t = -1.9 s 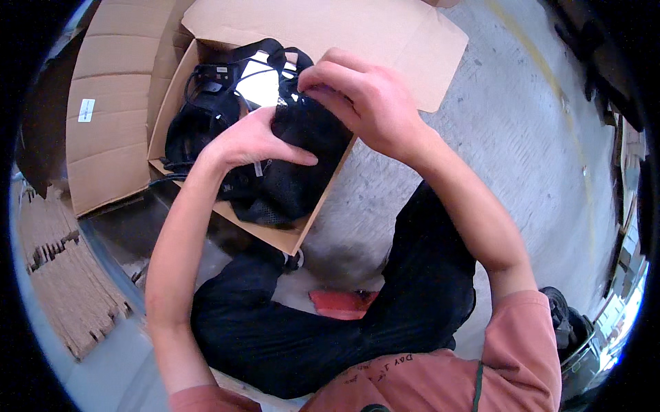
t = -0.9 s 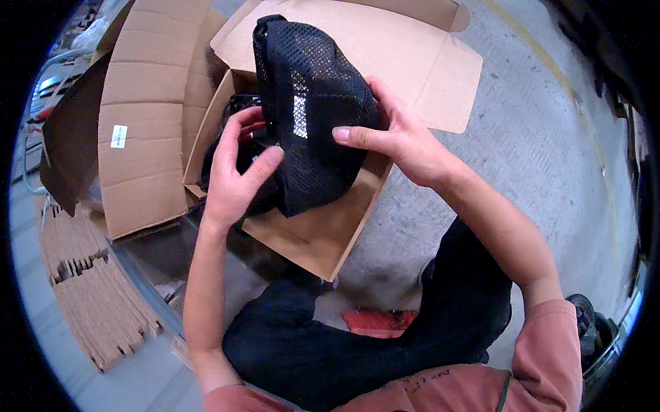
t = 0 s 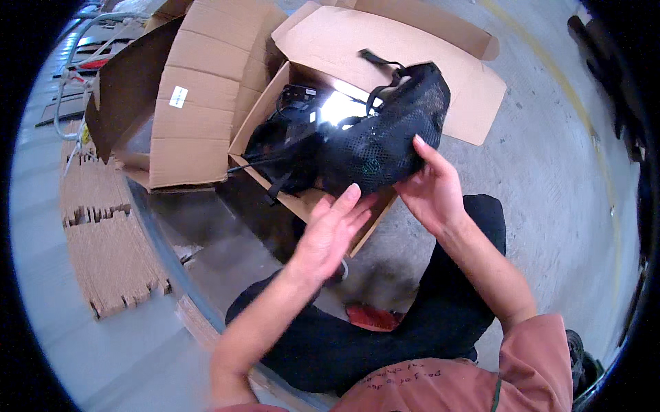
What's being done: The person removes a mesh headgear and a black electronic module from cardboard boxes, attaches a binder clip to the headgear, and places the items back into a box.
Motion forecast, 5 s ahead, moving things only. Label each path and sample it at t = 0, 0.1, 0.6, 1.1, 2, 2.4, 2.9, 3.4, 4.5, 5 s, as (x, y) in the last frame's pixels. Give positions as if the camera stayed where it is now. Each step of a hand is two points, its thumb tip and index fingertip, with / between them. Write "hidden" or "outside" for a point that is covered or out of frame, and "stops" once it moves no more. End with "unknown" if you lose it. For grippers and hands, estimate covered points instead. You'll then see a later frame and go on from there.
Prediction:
black mesh zippered pouch with straps: (384, 139) (382, 151) (361, 189) (353, 203) (308, 153) (290, 156) (280, 170) (282, 172) (275, 177) (274, 182)
black electronic module with fan vent and white label: hidden hidden (307, 133) (317, 141) (310, 53) (286, 106) (259, 126) (263, 121) (252, 123) (252, 122)
left hand: (344, 183)/(358, 175) (334, 178)/(345, 168) (320, 187)/(313, 174) (303, 188)/(318, 179) (240, 131)/(264, 116) (228, 121)/(256, 108) (222, 129)/(248, 115) (241, 128)/(250, 118) (235, 132)/(251, 124) (235, 132)/(252, 123)
right hand: (420, 136)/(396, 129) (415, 151)/(396, 146) (400, 224)/(396, 228) (355, 163)/(369, 141) (310, 67)/(316, 44) (285, 128)/(308, 86) (260, 145)/(284, 109) (264, 127)/(283, 107) (275, 139)/(281, 135) (278, 137)/(283, 131)

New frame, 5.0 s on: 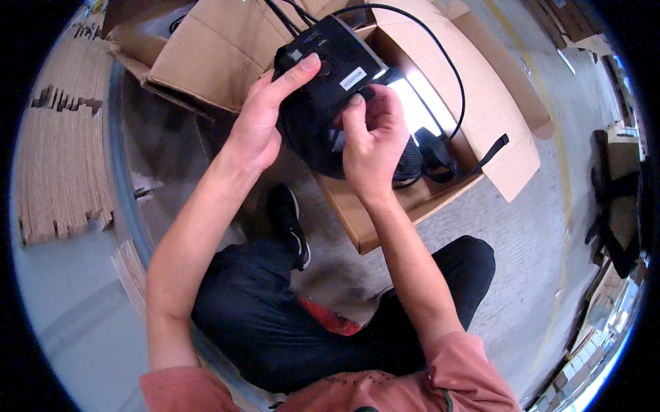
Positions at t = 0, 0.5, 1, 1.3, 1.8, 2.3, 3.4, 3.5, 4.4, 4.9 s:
black mesh zippered pouch with straps: (318, 144) (315, 142) (321, 136) (330, 142) (325, 143) (325, 143) (330, 159) (330, 158) (319, 156) (320, 155)
black electronic module with fan vent and white label: (332, 64) (335, 69) (322, 73) (327, 71) (327, 73) (325, 75) (331, 96) (331, 96) (342, 96) (345, 96)
black cable with angled USB plug: (366, 94) (368, 97) (431, 157) (477, 90) (345, 110) (337, 114) (342, 130) (343, 131) (351, 135) (355, 137)
left hand: (312, 63)/(323, 65) (315, 72)/(327, 73) (298, 61)/(323, 66) (298, 58)/(325, 64) (298, 56)/(320, 66) (303, 62)/(323, 75) (315, 91)/(320, 84) (315, 89)/(320, 83) (327, 87)/(333, 94) (327, 81)/(338, 93)
right hand: (349, 96)/(356, 93) (368, 96)/(361, 98) (445, 115)/(406, 165) (500, 104)/(441, 102) (349, 127)/(355, 118) (346, 121)/(349, 110) (353, 134)/(353, 129) (355, 135)/(354, 129) (363, 157)/(348, 143) (369, 148)/(352, 143)

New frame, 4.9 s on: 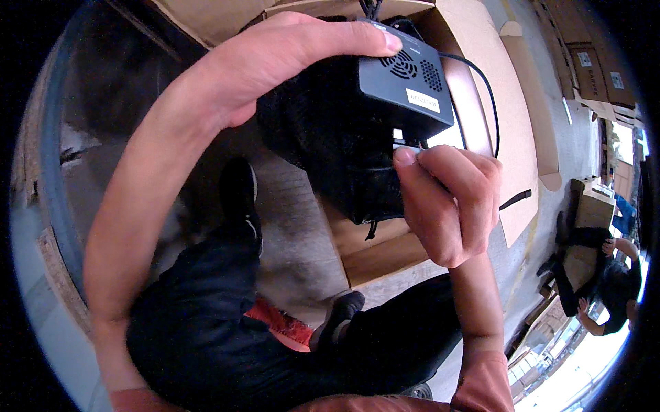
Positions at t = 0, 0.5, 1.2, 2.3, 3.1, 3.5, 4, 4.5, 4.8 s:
black mesh zippered pouch with straps: (337, 151) (340, 152) (331, 174) (408, 217) (351, 151) (379, 162) (386, 168) (380, 171) (381, 177)
black electronic module with fan vent and white label: (405, 77) (413, 83) (397, 113) (393, 138) (380, 101) (378, 87) hidden hidden hidden
black cable with angled USB plug: (402, 142) (407, 138) (390, 178) hidden hidden hidden hidden hidden hidden
left hand: (395, 46)/(388, 68) (400, 50)/(390, 69) (412, 90)/(385, 69) (375, 149)/(369, 30) (360, 73)/(343, 36) (348, 126)/(355, 92) (412, 109)/(407, 89) (403, 117)/(377, 99) (401, 136)/(381, 121)
right hand: (411, 161)/(405, 154) (415, 157)/(410, 153) (383, 176)/(459, 75) (478, 212)/(471, 133) (372, 159)/(412, 96) (396, 132)/(400, 115) (427, 190)/(440, 181) (444, 203)/(457, 182) (426, 217)/(434, 174)

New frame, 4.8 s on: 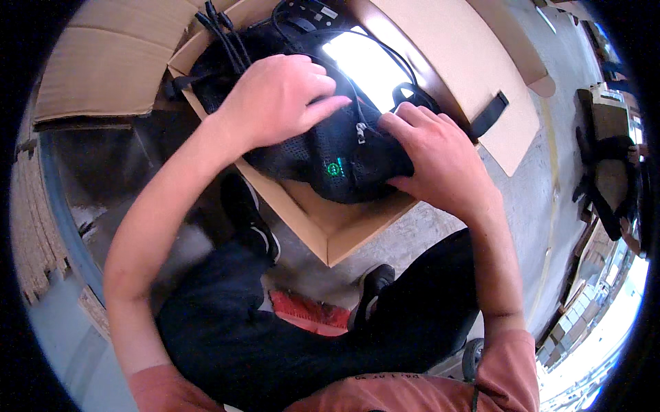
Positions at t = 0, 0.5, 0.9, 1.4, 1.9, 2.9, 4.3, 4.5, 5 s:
black mesh zippered pouch with straps: (335, 149) (373, 161) (394, 162) (409, 161) (338, 131) (248, 140) outside stops
small plain cardboard box with closed lid: hidden hidden hidden hidden hidden hidden hidden outside (117, 9)
left hand: (338, 102)/(314, 97) (356, 115)/(370, 94) (359, 162)/(351, 134) (324, 117)/(314, 122) (252, 62)/(236, 72) (245, 65)/(233, 62) (56, 95)/(58, 94) (88, 50)/(105, 67) (84, 73)/(103, 82)
right hand: (404, 173)/(391, 126) (451, 148)/(448, 128) (394, 160)/(400, 144) (399, 162)/(410, 150) (335, 132)/(355, 124) (298, 104)/(323, 105) unknown

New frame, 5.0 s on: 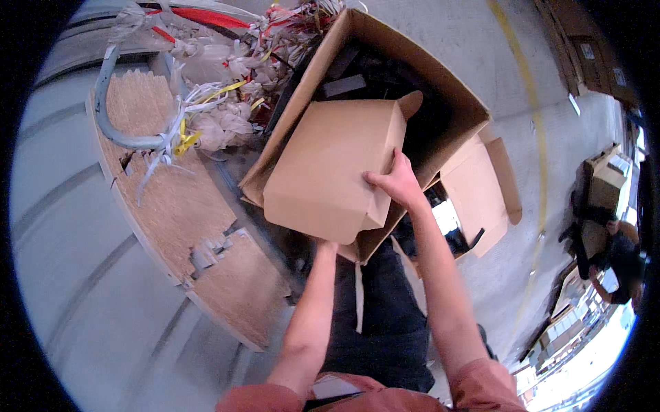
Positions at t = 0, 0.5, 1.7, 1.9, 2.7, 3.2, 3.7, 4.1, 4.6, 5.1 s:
small plain cardboard box with closed lid: (335, 168) (336, 215) (448, 270) (440, 269) hidden hidden hidden hidden hidden (452, 269)
small blue padlock: hidden hidden hidden hidden hidden hidden hidden hidden (410, 184) (424, 297)
small yellow padlock: hidden hidden hidden hidden (399, 158) (399, 158) (398, 158) (409, 189) (423, 235) (435, 288)
left hand: (318, 204)/(316, 197) (299, 275)/(314, 264) (376, 287)/(374, 279) (379, 293)/(379, 284) (327, 163)/(312, 147) (323, 164)/(316, 150) (323, 179)/(320, 163) (333, 221)/(335, 212) (340, 217)/(344, 211) (414, 277)/(419, 280)
right hand: (363, 175)/(400, 146) (422, 236)/(410, 223) (437, 284)/(428, 278) (425, 283)/(419, 285) (396, 160)/(397, 162) (389, 165)/(399, 165) (397, 159)/(418, 163) (405, 162)/(417, 165) (395, 180)/(406, 178) (416, 299)/(419, 287)

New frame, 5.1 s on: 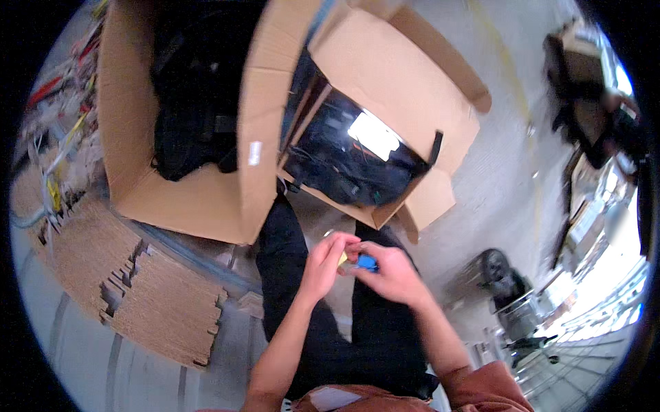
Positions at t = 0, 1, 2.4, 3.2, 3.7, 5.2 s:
small blue padlock: (366, 263) (395, 226) (389, 295) (392, 299) (395, 300) (393, 289)
small yellow padlock: (342, 259) (401, 234) (374, 321) (376, 312) (426, 338) (428, 337)
left hand: (341, 238)/(355, 238) (383, 236)/(384, 225) (344, 237)/(356, 251) (335, 237)/(353, 241) (342, 257)/(350, 252) (368, 288)/(374, 277)
right hand: (353, 270)/(354, 250) (383, 228)/(385, 220) (377, 311)/(379, 293) (369, 310)/(378, 303) (385, 303)/(396, 288) (378, 296)/(378, 285)

